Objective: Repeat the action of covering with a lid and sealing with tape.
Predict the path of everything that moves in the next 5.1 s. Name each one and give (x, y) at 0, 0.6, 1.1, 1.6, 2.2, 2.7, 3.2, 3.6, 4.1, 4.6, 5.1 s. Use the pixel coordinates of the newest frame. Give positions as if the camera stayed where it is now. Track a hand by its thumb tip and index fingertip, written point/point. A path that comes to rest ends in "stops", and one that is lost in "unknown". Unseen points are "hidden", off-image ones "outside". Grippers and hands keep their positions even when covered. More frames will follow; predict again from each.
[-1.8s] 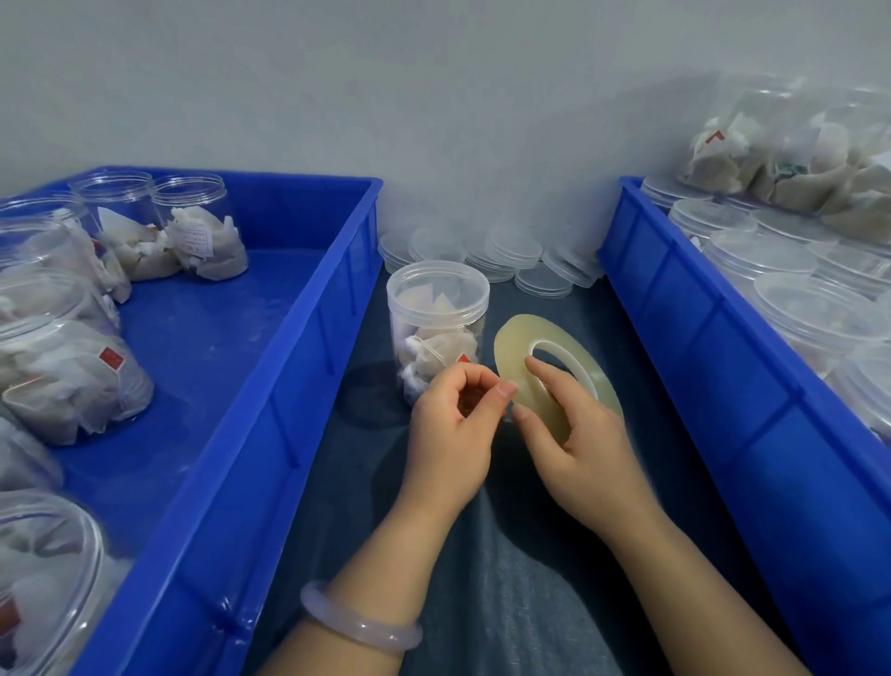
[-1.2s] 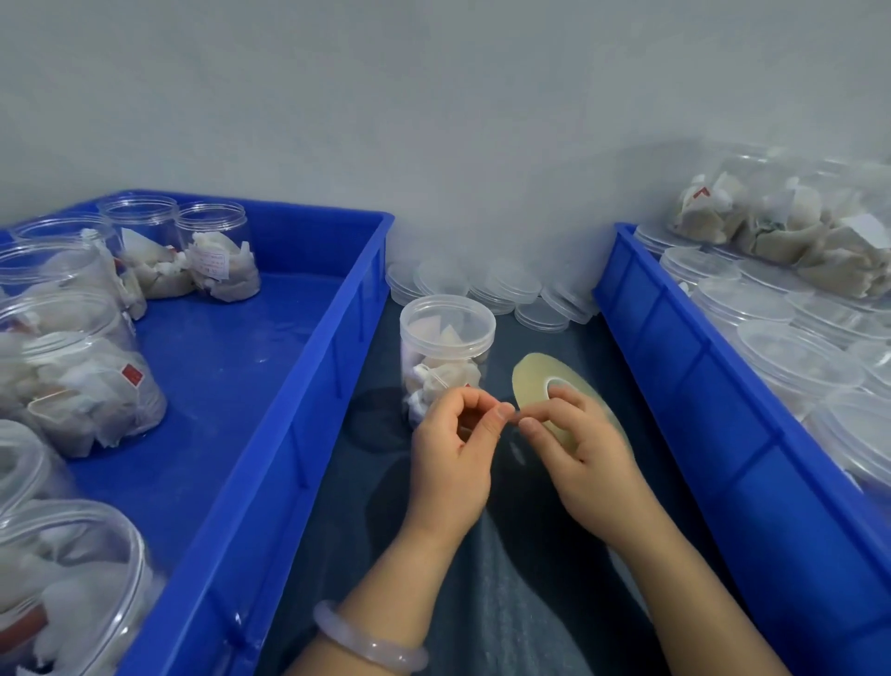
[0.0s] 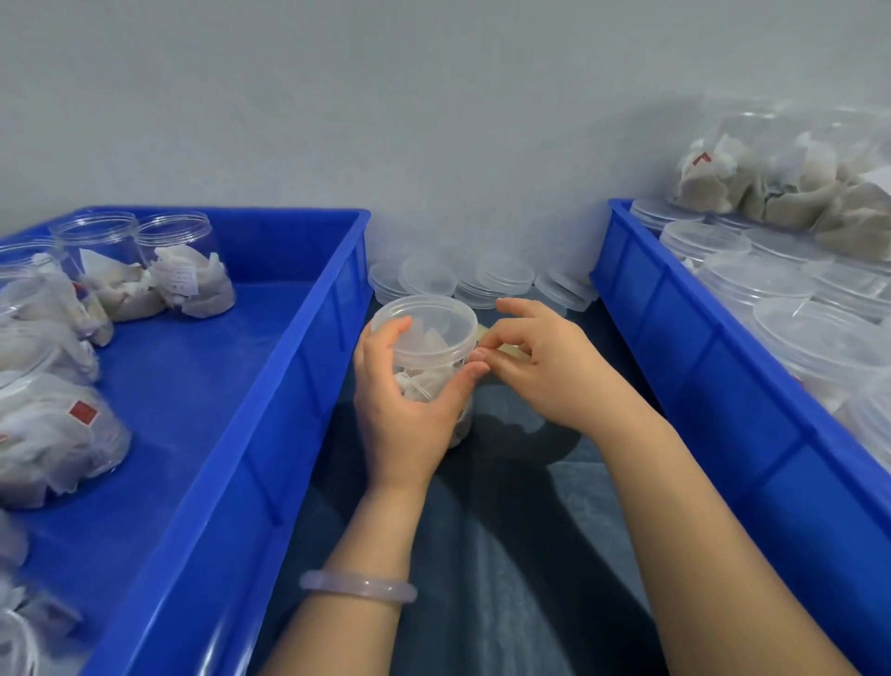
clear jar of tea bags: (429, 369) (424, 378) (451, 372) (474, 372) (470, 415) (494, 369) (471, 434) (481, 444) (545, 460) (472, 429) (468, 439)
roll of clear tape: (512, 354) (540, 398) (574, 317) (607, 347) (648, 383) (620, 366) (667, 383) (649, 377) (565, 357) (599, 390) (588, 396)
left hand: (485, 360)/(412, 317) (450, 343)/(382, 300) (459, 302)/(402, 254) (516, 325)/(448, 225) (488, 341)/(493, 270) (529, 320)/(468, 228) (494, 346)/(483, 243) (511, 392)/(512, 275) (566, 457)/(535, 333) (516, 415)/(526, 314) (545, 435)/(537, 351)
right hand: (470, 352)/(462, 360) (465, 388)/(485, 340) (528, 294)/(510, 273) (515, 288)/(487, 278) (573, 353)/(520, 309) (543, 320)/(511, 259) (601, 392)/(525, 286) (597, 401)/(522, 296) (522, 384)/(497, 305) (515, 404)/(495, 330) (495, 415)/(484, 324)

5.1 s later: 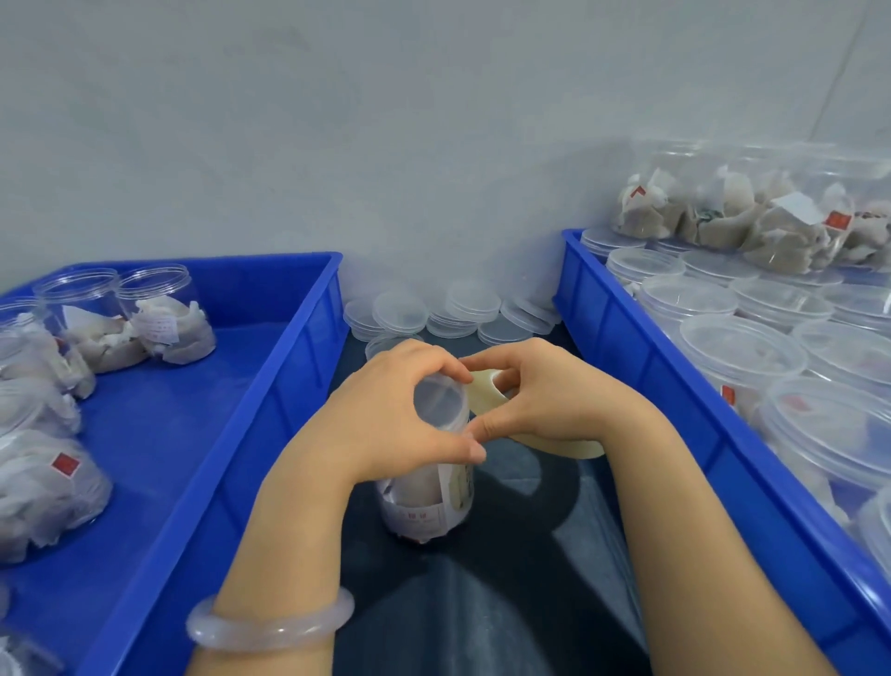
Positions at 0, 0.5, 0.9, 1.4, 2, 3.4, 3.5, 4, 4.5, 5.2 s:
clear jar of tea bags: (427, 463) (426, 471) (425, 459) (442, 450) (414, 417) (412, 410) (413, 408) (413, 410) (409, 413) (406, 431)
roll of clear tape: (536, 415) (540, 418) (547, 409) (579, 412) (549, 478) stops
left hand: (494, 454)/(486, 377) (476, 451)/(476, 399) (498, 416)/(460, 352) (462, 393)/(467, 381) (367, 295)/(357, 283) (367, 369)/(364, 336) (367, 368)/(363, 337) (362, 368)/(370, 339) (365, 370)/(372, 340) (356, 307)/(386, 325)
right hand: (451, 439)/(442, 355) (471, 431)/(471, 341) (478, 417)/(482, 357) (488, 414)/(506, 385) (463, 410)/(467, 361) (453, 373)/(442, 377) (457, 372)/(442, 371) (451, 310)/(437, 294) (439, 294)/(400, 330) (439, 285)/(404, 295)

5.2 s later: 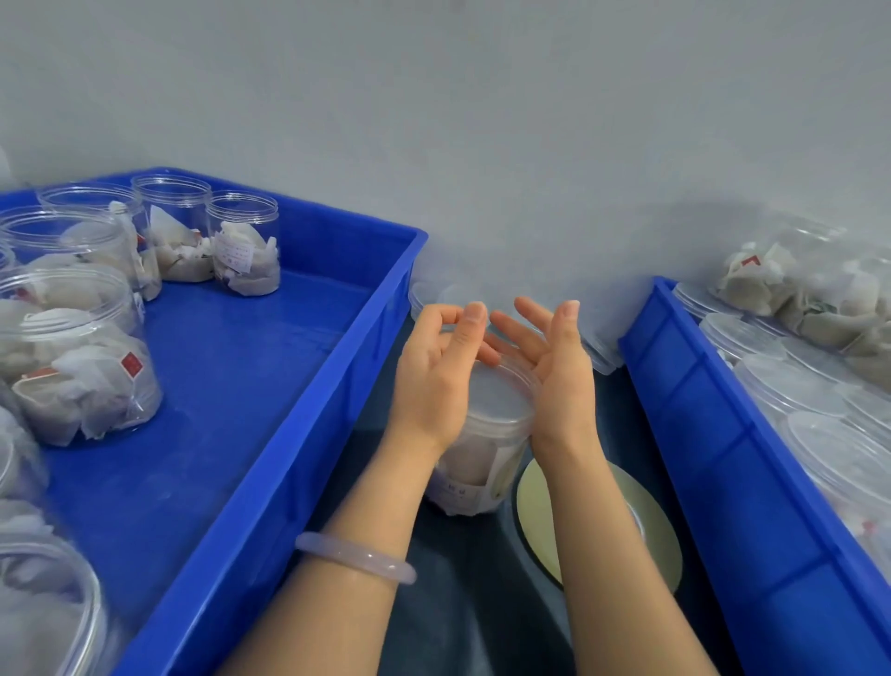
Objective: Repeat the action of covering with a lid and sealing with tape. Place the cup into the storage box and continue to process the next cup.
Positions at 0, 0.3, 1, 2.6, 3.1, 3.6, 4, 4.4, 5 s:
clear jar of tea bags: (480, 439) (475, 452) (488, 466) (494, 449) (489, 474) outside outside hidden hidden
clear jar of tea bags: (77, 358) (77, 358) (77, 358) (77, 358) (77, 358) (77, 358) (77, 358) (77, 358) (89, 372)
left hand: (481, 301)/(490, 325) (452, 293)/(499, 339) (491, 332)/(532, 314) (490, 329)/(508, 357) (470, 377)/(521, 392) outside outside (783, 400)/(781, 376) (146, 316)/(151, 276)
right hand: (566, 303)/(510, 299) (570, 306)/(500, 316) (554, 307)/(476, 311) (573, 321)/(499, 343) (537, 401)/(514, 373) unknown

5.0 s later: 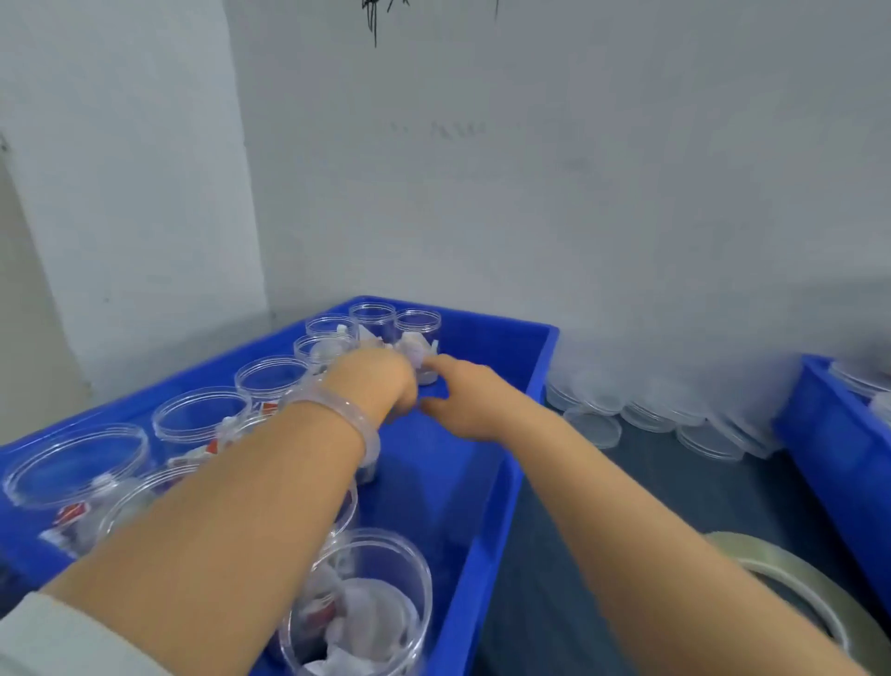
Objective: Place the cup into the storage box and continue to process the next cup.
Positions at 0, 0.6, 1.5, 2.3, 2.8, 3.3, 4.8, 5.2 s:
clear jar of tea bags: (359, 443) (643, 407) (623, 483) (632, 514) (630, 518) (628, 525) (647, 521) (656, 514)
clear plastic lid: (592, 428) hidden hidden (620, 447) (618, 457) (608, 457) (649, 465) (653, 468)
left hand: (392, 406)/(387, 379) (731, 261)/(689, 250) (580, 437)/(585, 411) (589, 448)/(617, 464) (565, 444)/(614, 452) (590, 482)/(577, 455) (571, 454)/(626, 489) (573, 455)/(610, 471)
right hand: (419, 399)/(418, 362) (610, 336)/(693, 284) (613, 429)/(615, 449) (574, 455)/(576, 404) (590, 467)/(568, 446) (569, 449)/(574, 428) (605, 482)/(630, 416) (628, 508)/(696, 432)

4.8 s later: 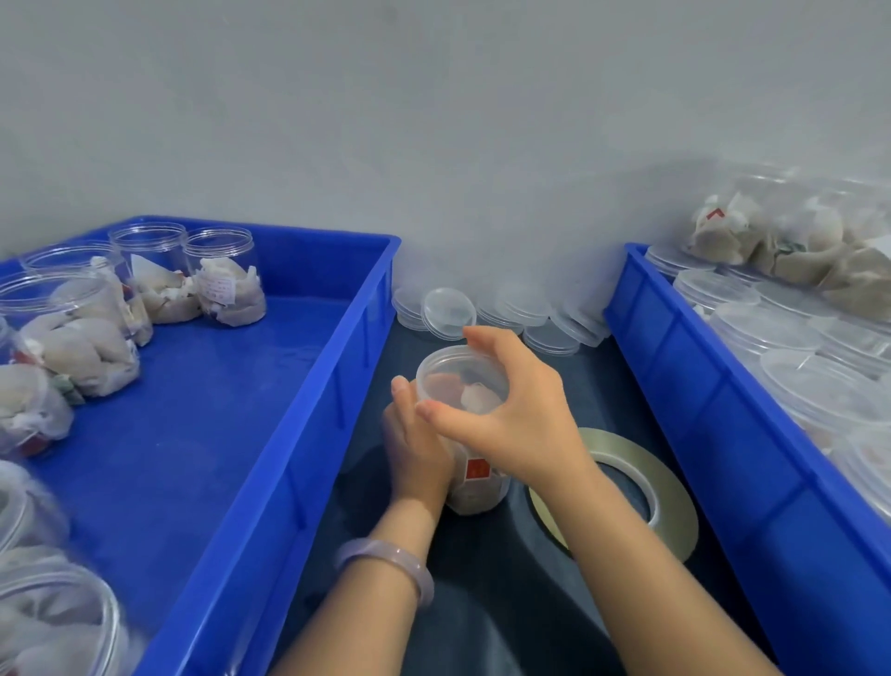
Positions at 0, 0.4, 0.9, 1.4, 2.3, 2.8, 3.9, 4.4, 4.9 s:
roll of clear tape: (615, 498) (615, 498) (612, 486) (574, 474) (584, 463) (575, 458) (592, 479) (585, 477) (555, 417)
clear jar of tea bags: (469, 438) (469, 430) (468, 411) stops
left hand: (397, 377)/(453, 405) (393, 380)/(437, 389) (531, 505)/(541, 464) (588, 513)/(568, 422) (563, 485)/(562, 458) (538, 476)/(544, 485) (529, 468)/(539, 488) (522, 461)/(534, 479) (504, 444)/(511, 460)
right hand: (416, 407)/(452, 323) (439, 432)/(521, 331) (556, 530)/(577, 515) (583, 524)/(533, 473) (590, 509)/(580, 426) (529, 497)/(559, 418) (540, 520)/(529, 521) (517, 512)/(494, 444) (514, 441)/(521, 450)

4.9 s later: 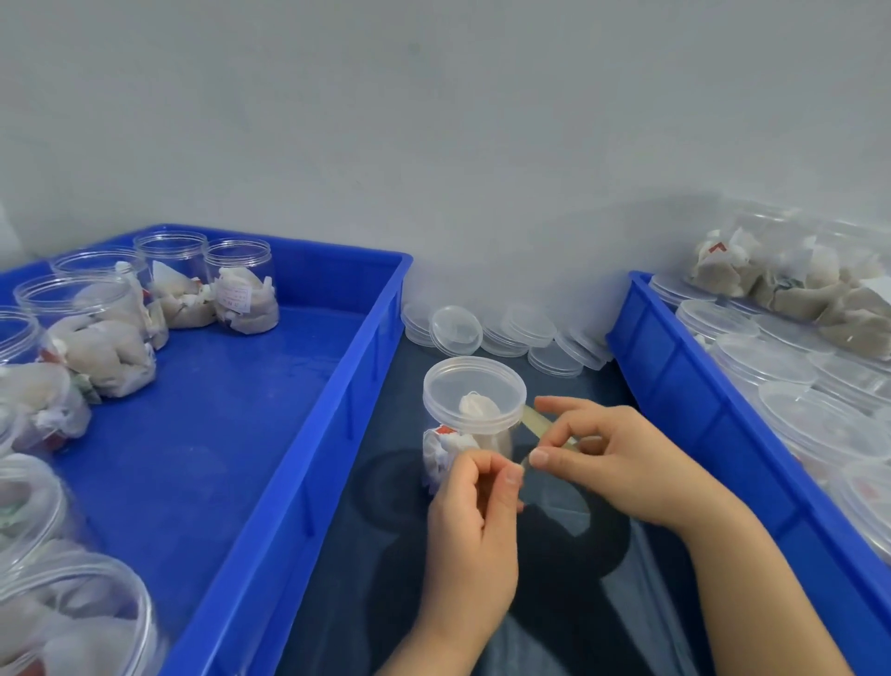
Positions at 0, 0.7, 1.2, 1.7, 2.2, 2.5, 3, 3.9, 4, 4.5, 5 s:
roll of clear tape: (560, 438) (561, 410) (585, 449) (594, 459) (588, 453) (571, 429) (573, 433) (603, 458) (621, 470) (656, 496) (649, 504)
clear jar of tea bags: (471, 421) (478, 434) (481, 422) (479, 424) (481, 424) (480, 430) (476, 433) (473, 459) (477, 466) (500, 489) (490, 497)
clear plastic lid: (475, 390) (480, 389) (480, 388) (481, 388) (482, 389) (483, 390) (477, 392) (475, 393) (478, 395) (505, 410) (500, 418)
left hand: (511, 462)/(518, 478) (542, 446)/(468, 361) (542, 429)/(496, 358) (514, 415)/(515, 417) (517, 433)/(503, 413) (552, 461)/(465, 363) (527, 443)/(468, 372) (494, 416)/(450, 364) (496, 414)/(461, 370) (503, 421)/(489, 385) (516, 444)/(499, 390)
right hand: (521, 459)/(528, 469) (505, 434)/(507, 443) (537, 427)/(518, 432) (551, 442)/(514, 430) (529, 433)/(538, 444) (520, 442)/(527, 447) (515, 430)/(521, 437) (516, 428)/(520, 426) (532, 427)/(525, 422) (564, 445)/(538, 402) (565, 479)/(523, 432)

